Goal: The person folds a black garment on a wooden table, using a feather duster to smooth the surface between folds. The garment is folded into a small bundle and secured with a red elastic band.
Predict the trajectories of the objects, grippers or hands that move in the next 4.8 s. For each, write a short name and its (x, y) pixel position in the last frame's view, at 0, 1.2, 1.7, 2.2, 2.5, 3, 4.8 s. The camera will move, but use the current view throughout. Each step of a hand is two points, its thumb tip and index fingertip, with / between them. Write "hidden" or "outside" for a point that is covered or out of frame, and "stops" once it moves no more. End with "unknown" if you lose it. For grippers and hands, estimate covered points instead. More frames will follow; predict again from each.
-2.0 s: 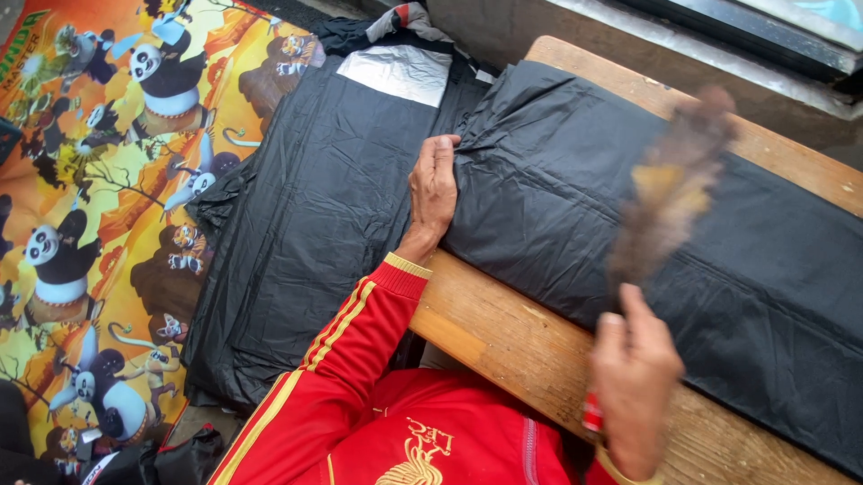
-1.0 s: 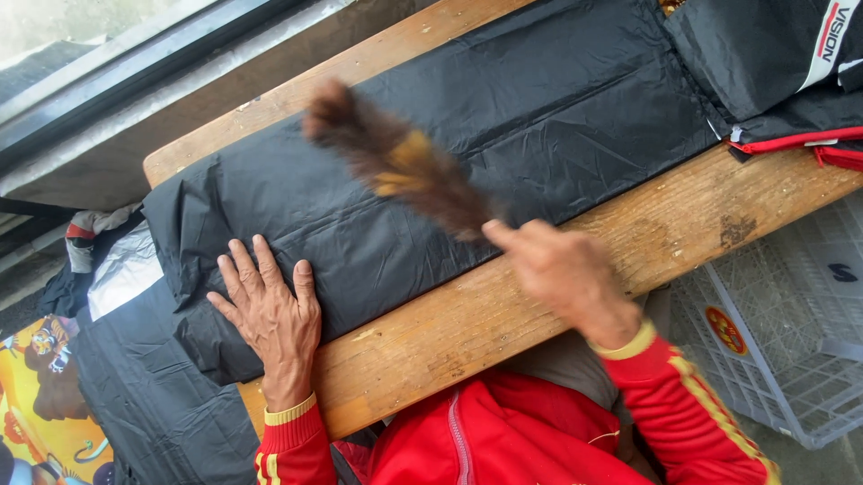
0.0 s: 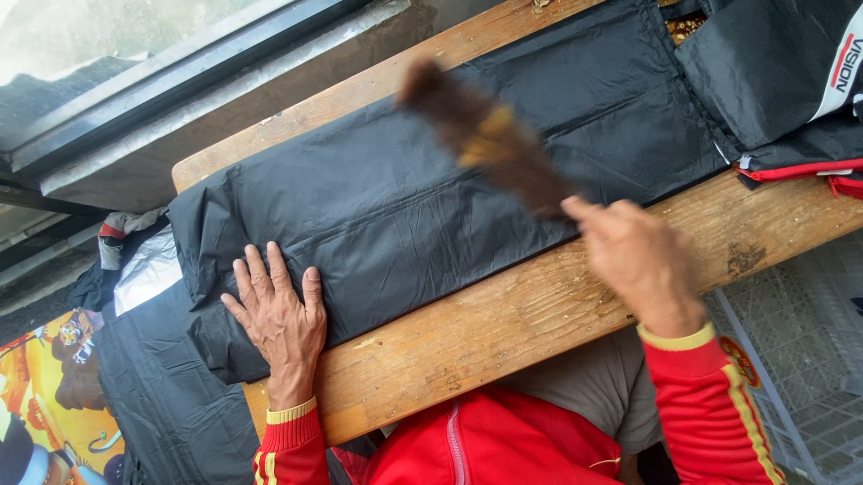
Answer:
black folded garment: (452, 182) (430, 192) (440, 193) (497, 191) (496, 180) (488, 192) (464, 201)
brown feather duster: (502, 155) (674, 131) (762, 238) (583, 339) (530, 225) (591, 221) (432, 239)
left hand: (312, 272)/(269, 246) (440, 297)/(425, 266) (489, 252)/(487, 258) (491, 146)/(475, 152) (491, 120)/(461, 130) (490, 128)/(454, 142) (182, 180)/(173, 194)
right hand: (589, 226)/(572, 202) (727, 250)/(733, 219) (759, 375)/(771, 346) (710, 420)/(683, 390) (627, 307)/(605, 280) (669, 314)/(653, 280) (495, 308)/(482, 282)

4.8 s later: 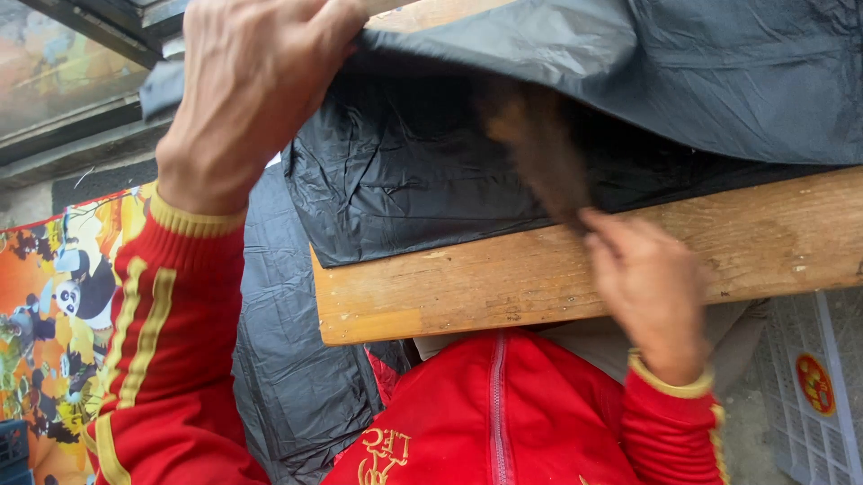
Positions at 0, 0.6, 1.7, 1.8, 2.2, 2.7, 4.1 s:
black folded garment: (620, 94) (605, 97) (601, 94) (598, 95) (597, 96) (571, 108) (550, 104)
brown feather duster: (542, 155) (344, 211) (362, 228) (350, 293) (525, 177) outside outside
left hand: (341, 8)/(334, 18) (348, 9)/(346, 18) (359, 29)/(350, 28) (363, 33)/(351, 28) (368, 56)/(352, 46) (392, 268)/(401, 211) (300, 212)/(277, 213)
right hand: (591, 241)/(583, 212) (433, 230)/(410, 220) (448, 274)/(427, 261) (438, 305)/(416, 296) (612, 264)/(601, 240) outside outside

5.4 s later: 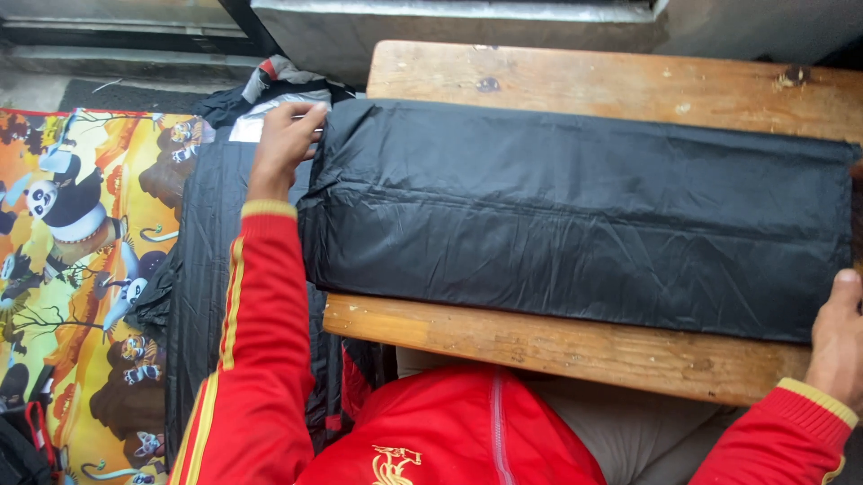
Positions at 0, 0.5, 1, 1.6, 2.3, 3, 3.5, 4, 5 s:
black folded garment: (580, 216) (580, 212) (571, 212) (585, 213) (587, 222) (549, 253) (532, 262) (545, 299) (555, 257)
left hand: (326, 104)/(326, 111) (357, 110)/(342, 109) (330, 145)/(318, 134) (335, 272)/(324, 224) (347, 280)/(326, 230) (311, 304)/(306, 284) (300, 291)/(292, 277) (259, 277)/(252, 266) (289, 144)/(292, 144)
right hand: (851, 272)/(853, 319) (759, 197)/(795, 173) unknown

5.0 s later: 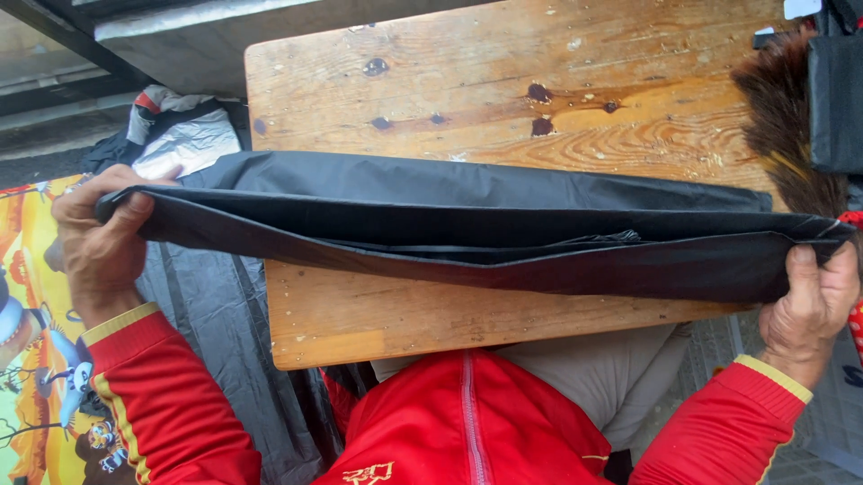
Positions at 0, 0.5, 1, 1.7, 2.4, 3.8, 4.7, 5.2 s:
black folded garment: (472, 232) (483, 239) (475, 237) (481, 227) (482, 221) (507, 192) (517, 176) (533, 164)
left hand: (150, 191)/(157, 188) (172, 258)/(185, 255) (169, 241)/(180, 222) (203, 175)/(182, 129) (347, 160)/(340, 160) (350, 150)/(341, 159) (154, 128)/(182, 157) (471, 147)/(460, 106)

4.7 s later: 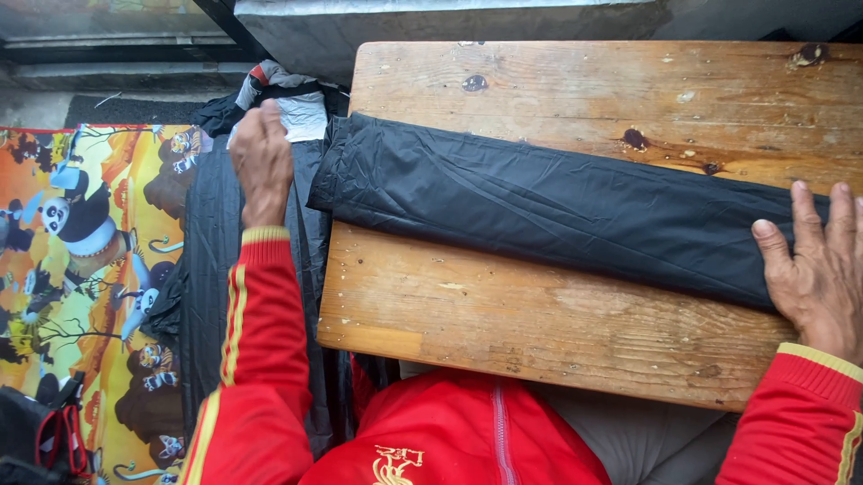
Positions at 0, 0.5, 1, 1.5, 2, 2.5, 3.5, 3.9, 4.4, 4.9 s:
black folded garment: (587, 216) (608, 209) (605, 208) (606, 208) (600, 177) (590, 170) (577, 153) (577, 152) (596, 151) (571, 137)
left hand: (266, 104)/(281, 132) (549, 180)/(547, 137) (427, 126)/(415, 101) (418, 121)/(404, 95) (402, 90)/(373, 69) (400, 86)/(364, 65) (532, 150)/(538, 103) (535, 142)/(535, 99) (464, 89)/(453, 48) (442, 74)/(423, 39)
right hand: (762, 224)/(803, 183) (764, 222)/(806, 180) (767, 213)/(799, 173) (813, 207)/(848, 175) (811, 175)/(847, 140) (803, 160)/(839, 127) (494, 197)/(524, 128) (621, 136)/(645, 96) (765, 125)/(804, 94) (749, 123)/(793, 93)

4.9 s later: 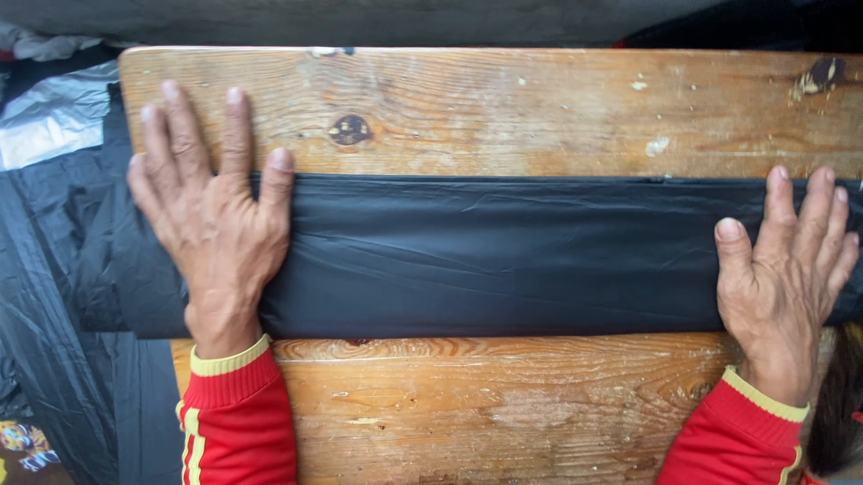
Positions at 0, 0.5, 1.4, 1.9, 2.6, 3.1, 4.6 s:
black folded garment: (499, 256) (493, 276) (531, 256) (519, 242) (515, 248) stops
brown feather duster: (839, 397) (839, 397) (839, 397) (839, 397) (839, 397) outside (570, 392)
left hand: (285, 154)/(235, 88) (273, 161)/(223, 101) (226, 143)/(150, 92) (279, 164)/(142, 94) (280, 174)/(139, 105) (285, 179)/(147, 110) (285, 175)/(150, 108)
right hand: (726, 226)/(782, 173) (319, 345)/(327, 244) (789, 173)/(829, 105) outside unknown

